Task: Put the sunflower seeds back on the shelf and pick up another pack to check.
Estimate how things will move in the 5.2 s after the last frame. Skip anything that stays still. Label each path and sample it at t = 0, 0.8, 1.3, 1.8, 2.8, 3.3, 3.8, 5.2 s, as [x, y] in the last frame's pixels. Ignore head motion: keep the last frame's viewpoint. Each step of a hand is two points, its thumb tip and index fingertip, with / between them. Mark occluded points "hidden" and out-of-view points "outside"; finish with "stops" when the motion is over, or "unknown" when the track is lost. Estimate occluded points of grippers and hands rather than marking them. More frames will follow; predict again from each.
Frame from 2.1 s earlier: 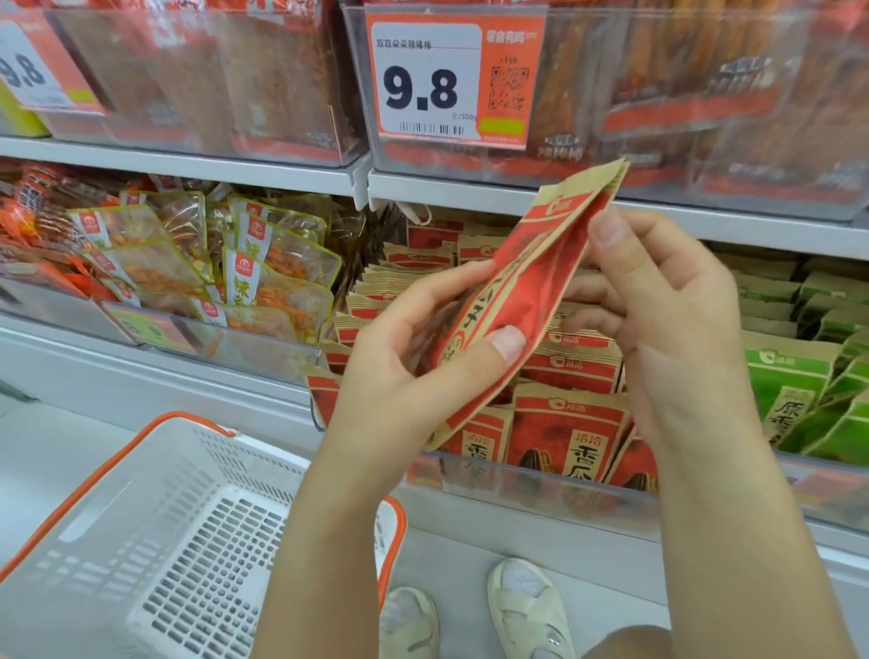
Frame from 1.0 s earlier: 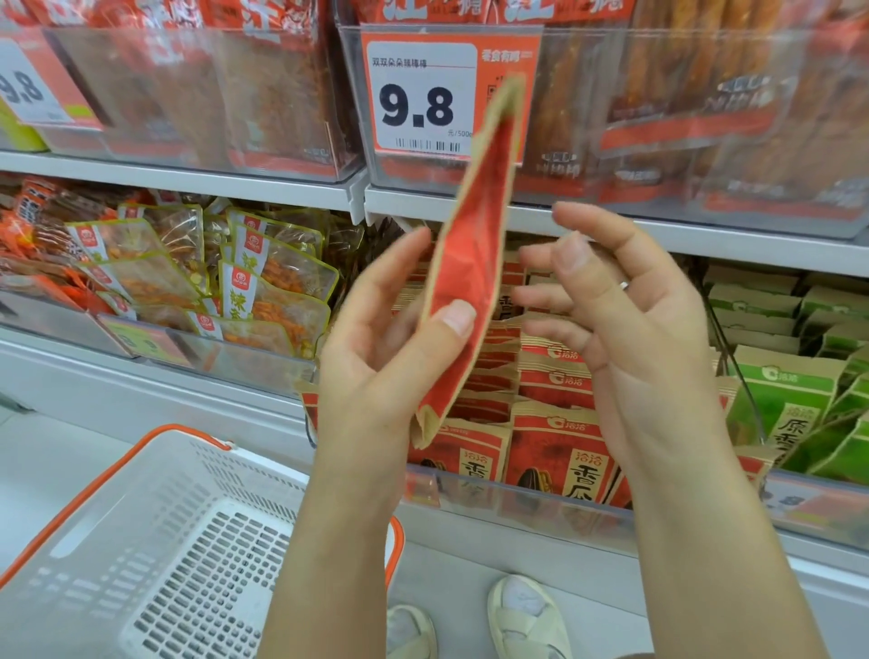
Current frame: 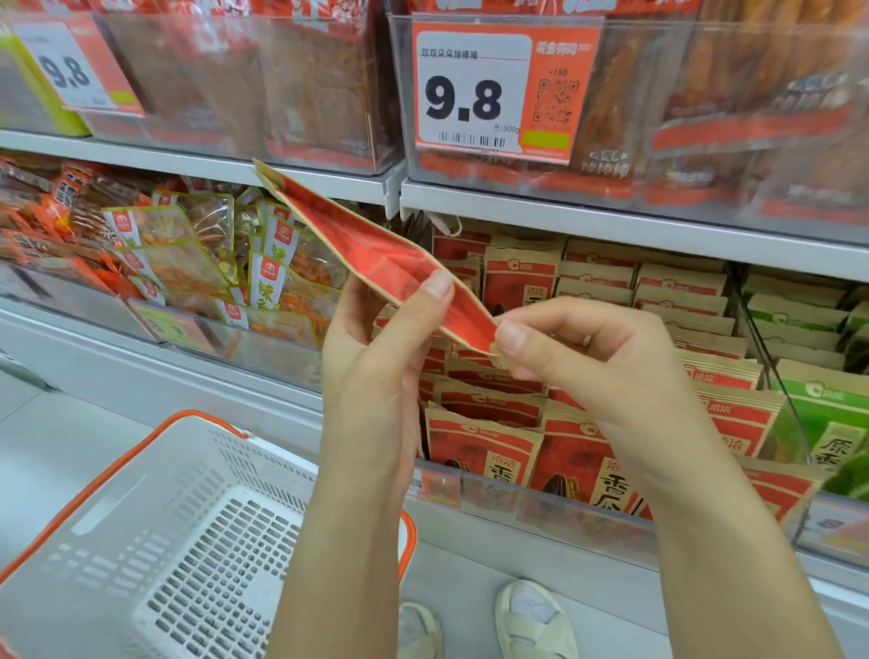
red and tan sunflower seed pack: [387, 265] [399, 298] [517, 323] [527, 299] [542, 295] [592, 254] [652, 206] [501, 284]
left hand: [446, 288]/[431, 269] [425, 293]/[446, 301] [466, 291]/[501, 285] [474, 285]/[502, 272] [539, 369]/[518, 261] unknown
right hand: [506, 335]/[487, 332] [476, 357]/[473, 364] [568, 289]/[527, 280] [553, 288]/[533, 280] [595, 266]/[555, 267] unknown

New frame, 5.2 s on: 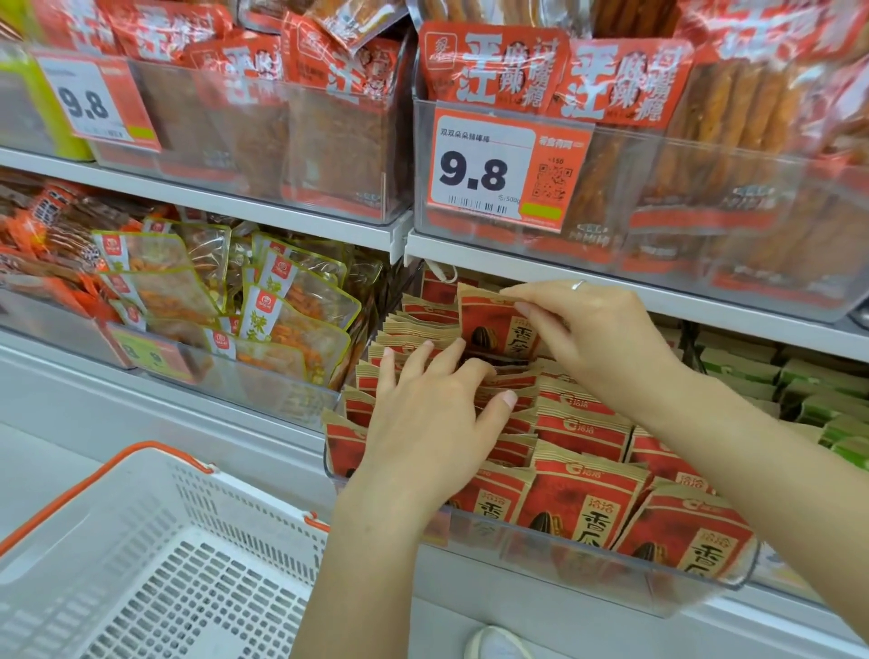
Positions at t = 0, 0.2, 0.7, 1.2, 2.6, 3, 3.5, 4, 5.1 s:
red and tan sunflower seed pack: hidden hidden hidden [499, 376] [492, 284] [353, 260] [363, 249] [503, 306] [505, 370]
left hand: [512, 379]/[499, 356] [515, 381]/[500, 386] [516, 380]/[499, 387] [513, 381]/[499, 385] [489, 328]/[445, 265] [391, 304]/[355, 289] [417, 298]/[390, 283] [521, 346]/[501, 315] [441, 334]/[447, 306]
right hand: [522, 302]/[503, 286] [521, 308]/[504, 292] [521, 313]/[519, 309] [500, 324]/[508, 295] [580, 241]/[561, 217] [533, 313]/[507, 358] [504, 314]/[488, 340] [562, 286]/[518, 291] [578, 319]/[552, 311]

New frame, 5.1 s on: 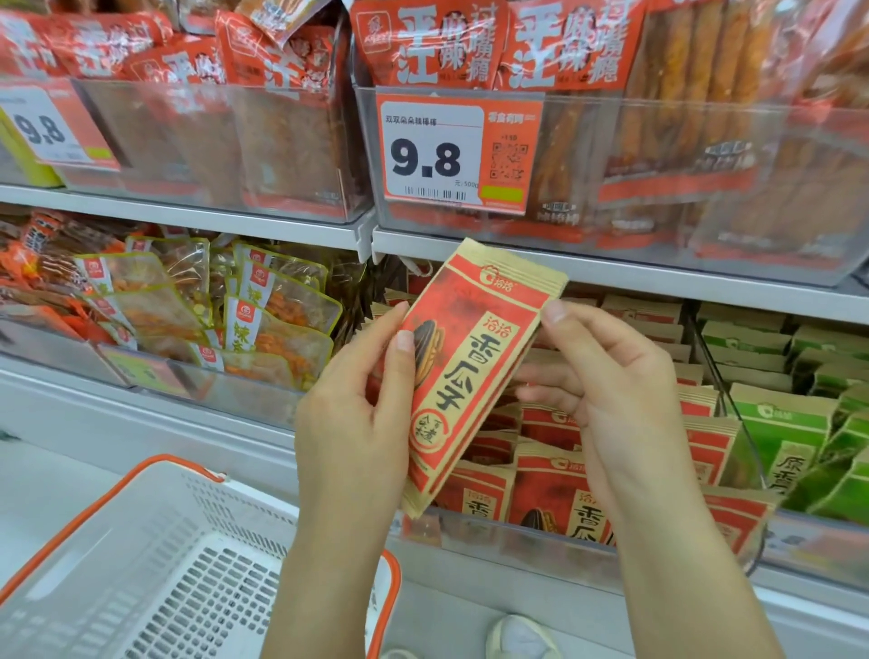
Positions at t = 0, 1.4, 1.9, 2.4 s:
red and tan sunflower seed pack: [468, 367] hidden [333, 307] [361, 264]
right hand: [543, 307]/[517, 300] [429, 372]/[418, 376] [420, 389]/[402, 401] [468, 344]/[458, 326]

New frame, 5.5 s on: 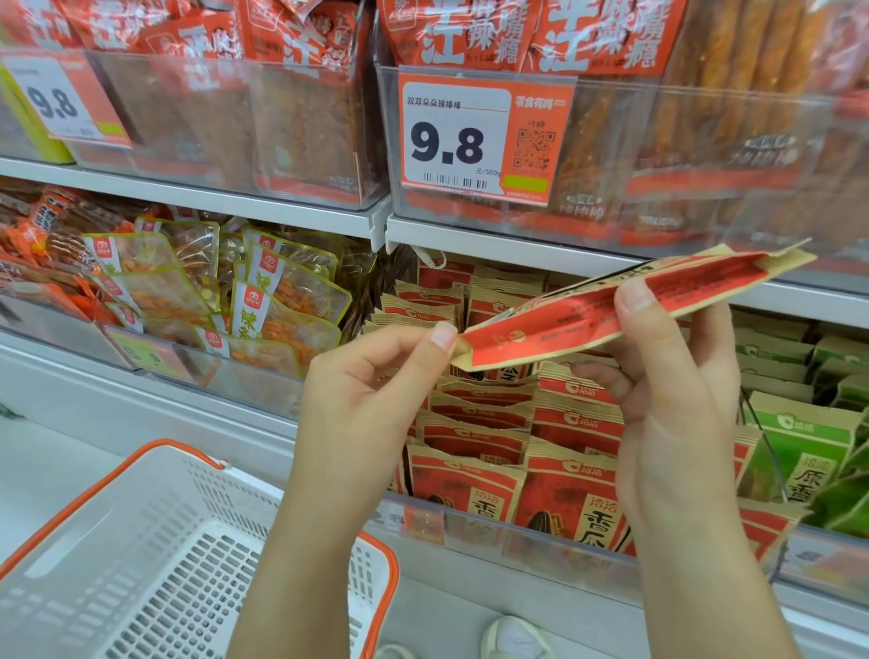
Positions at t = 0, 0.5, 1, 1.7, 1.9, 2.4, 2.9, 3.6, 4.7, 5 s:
red and tan sunflower seed pack: hidden hidden [519, 241] [604, 246] [627, 238] [591, 254] [506, 323] [495, 341] [469, 351] [475, 343]

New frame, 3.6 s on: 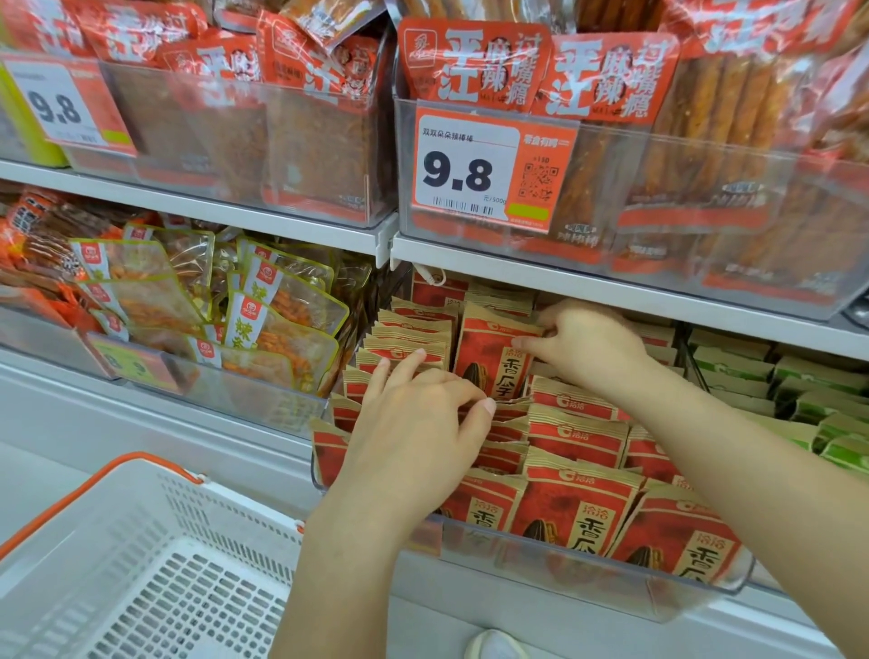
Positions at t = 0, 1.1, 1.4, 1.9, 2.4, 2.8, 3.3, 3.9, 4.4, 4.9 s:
red and tan sunflower seed pack: [496, 356] [476, 367] [488, 367] stops
red and tan sunflower seed pack: hidden hidden hidden hidden [496, 382] [490, 373] [509, 264] [504, 331] [534, 348] [537, 337]
left hand: [493, 382]/[495, 377] [488, 389]/[495, 380] [488, 388]/[494, 378] [487, 388]/[493, 381] [471, 370]/[489, 365] [446, 356]/[463, 348] [471, 322]/[445, 278] [444, 347]/[443, 328] [463, 363]/[460, 323] [438, 335]/[456, 304]
right hand: [505, 334]/[528, 318] [487, 400]/[481, 368] [478, 395]/[504, 344] [478, 387]/[472, 327] [483, 374]/[486, 316] [502, 334]/[495, 330] [568, 155]/[538, 159] [584, 336]/[565, 319] [633, 306]/[593, 324] [624, 336]/[620, 342]

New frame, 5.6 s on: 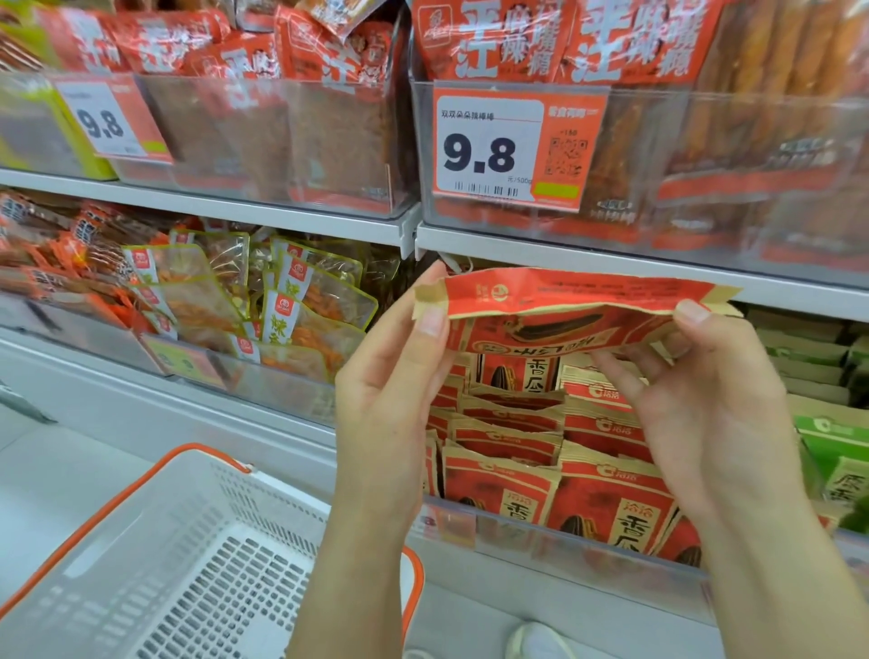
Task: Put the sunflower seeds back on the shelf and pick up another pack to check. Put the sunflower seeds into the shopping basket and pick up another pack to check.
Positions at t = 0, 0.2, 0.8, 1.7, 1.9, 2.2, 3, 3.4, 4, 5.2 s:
red and tan sunflower seed pack: [570, 312] [570, 310] [570, 298] [517, 450] [508, 459] [512, 453] [445, 445] [35, 608] [274, 651] outside
left hand: [449, 305]/[458, 270] [441, 319]/[469, 279] [458, 309]/[472, 310] [508, 377]/[522, 349] [505, 374]/[516, 349] [510, 368]/[513, 348] [432, 321]/[432, 314] [112, 448]/[99, 448] outside [406, 390]/[420, 385]
right hand: [676, 316]/[668, 306] [676, 317]/[669, 320] [665, 313]/[677, 283] [578, 350]/[565, 353] [581, 360]/[565, 354] [591, 358]/[573, 345] [522, 386]/[500, 342] [222, 575]/[248, 508] [322, 608]/[334, 567] [505, 473]/[485, 466]

